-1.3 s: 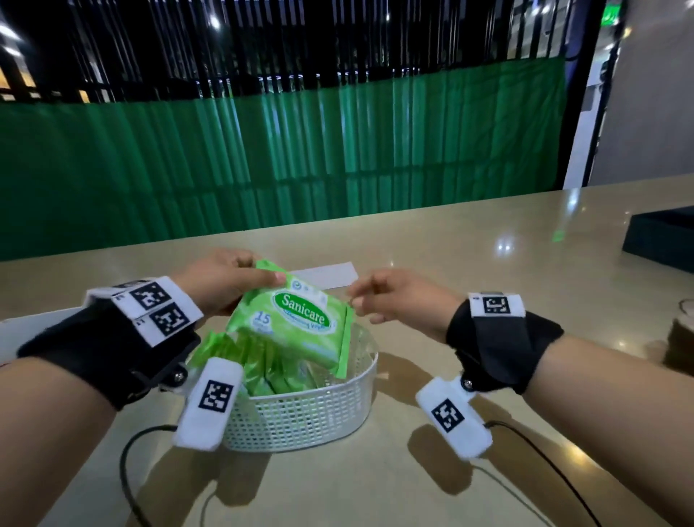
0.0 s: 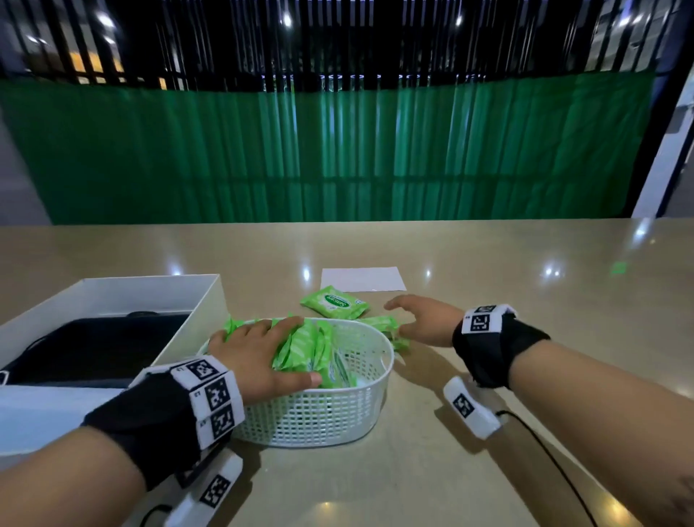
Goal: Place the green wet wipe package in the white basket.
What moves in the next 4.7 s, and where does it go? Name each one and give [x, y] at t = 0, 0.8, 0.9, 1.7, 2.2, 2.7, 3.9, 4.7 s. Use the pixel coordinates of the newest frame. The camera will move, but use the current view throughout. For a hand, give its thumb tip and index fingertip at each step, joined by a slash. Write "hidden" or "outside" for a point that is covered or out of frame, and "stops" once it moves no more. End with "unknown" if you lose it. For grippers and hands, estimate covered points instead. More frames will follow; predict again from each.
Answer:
green wet wipe package: [382, 329] [400, 355] [401, 356] [429, 308] [357, 299] [387, 226] [337, 355] [337, 355]
left hand: [325, 381]/[306, 316] [329, 366]/[302, 309] [328, 367]/[302, 309] [332, 345]/[303, 274] [359, 292]/[353, 268] [364, 252]/[355, 266] [341, 337]/[318, 315] [340, 355]/[321, 317]
right hand: [396, 331]/[385, 307] [388, 345]/[401, 344] [387, 348]/[393, 341] [453, 342]/[440, 298] [390, 272]/[353, 285] [377, 231]/[368, 216] [375, 334]/[361, 330] [342, 326]/[328, 299]

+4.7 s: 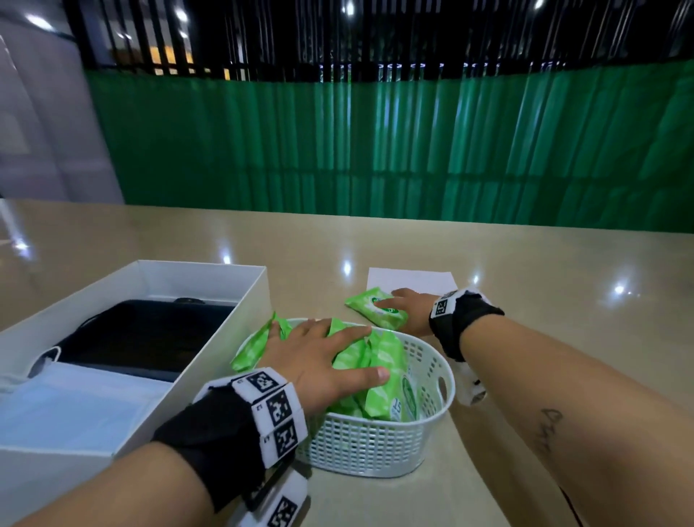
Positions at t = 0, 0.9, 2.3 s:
green wet wipe package: [378, 308] [417, 339] [491, 303]
right hand: [389, 335]/[376, 302] [423, 389]/[426, 349] [508, 304]/[489, 274]

